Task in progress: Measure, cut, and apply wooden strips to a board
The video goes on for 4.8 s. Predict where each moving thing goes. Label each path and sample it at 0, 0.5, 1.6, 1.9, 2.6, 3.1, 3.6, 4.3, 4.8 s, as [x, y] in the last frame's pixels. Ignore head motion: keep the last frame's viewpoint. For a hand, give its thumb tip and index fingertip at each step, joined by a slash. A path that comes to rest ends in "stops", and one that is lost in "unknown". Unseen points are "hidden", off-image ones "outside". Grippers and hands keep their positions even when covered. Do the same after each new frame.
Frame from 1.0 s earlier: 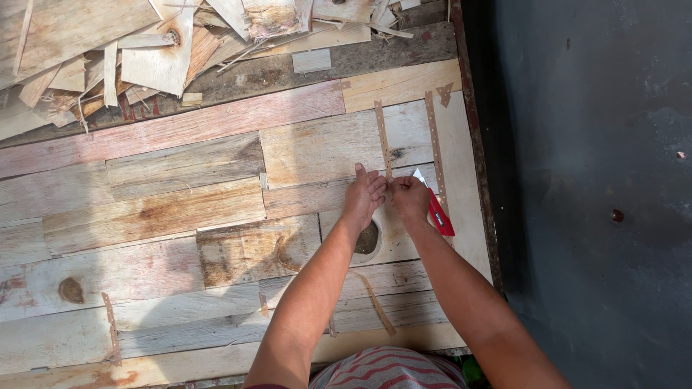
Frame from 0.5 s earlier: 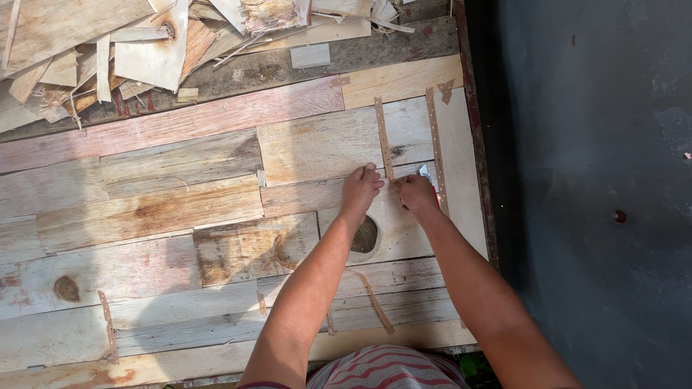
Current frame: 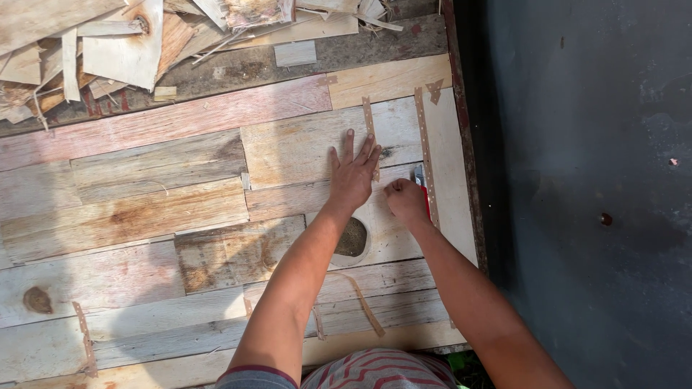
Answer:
long curled strip of brown paper tape: [361, 300] [361, 300] [361, 300] [361, 300] [361, 300] [361, 300] [361, 300] [361, 300] [329, 292]
left hand: [371, 172]/[379, 148] [376, 173]/[377, 146] [378, 171]/[366, 135] [377, 182]/[366, 141] [376, 184]/[364, 142] [364, 180]/[366, 141] [362, 178]/[367, 142] [328, 248]/[310, 230] [327, 289]/[327, 278]
right hand: [389, 188]/[387, 196] [380, 178]/[381, 187] [355, 140]/[359, 97] [336, 158]/[334, 113] [348, 125]/[347, 81] [344, 182]/[340, 135] [343, 180]/[343, 133] [384, 225]/[385, 205] [411, 253]/[419, 234]

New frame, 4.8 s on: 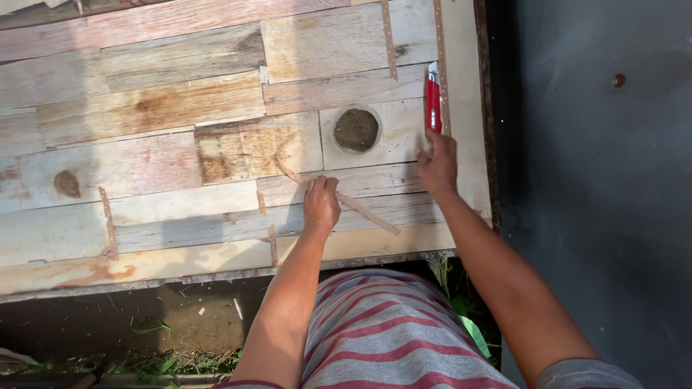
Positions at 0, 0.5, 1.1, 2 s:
red utility knife: [434, 103] [439, 108] [421, 125] [421, 125]
long curled strip of brown paper tape: [336, 196] [259, 193] [199, 214] [199, 214]
left hand: [335, 196]/[335, 185] [260, 199]/[255, 202] [282, 168]/[263, 140] [276, 157]/[277, 145]
right hand: [419, 150]/[428, 131] [416, 138]/[421, 134] [332, 181]/[333, 160] [319, 170]/[324, 158]

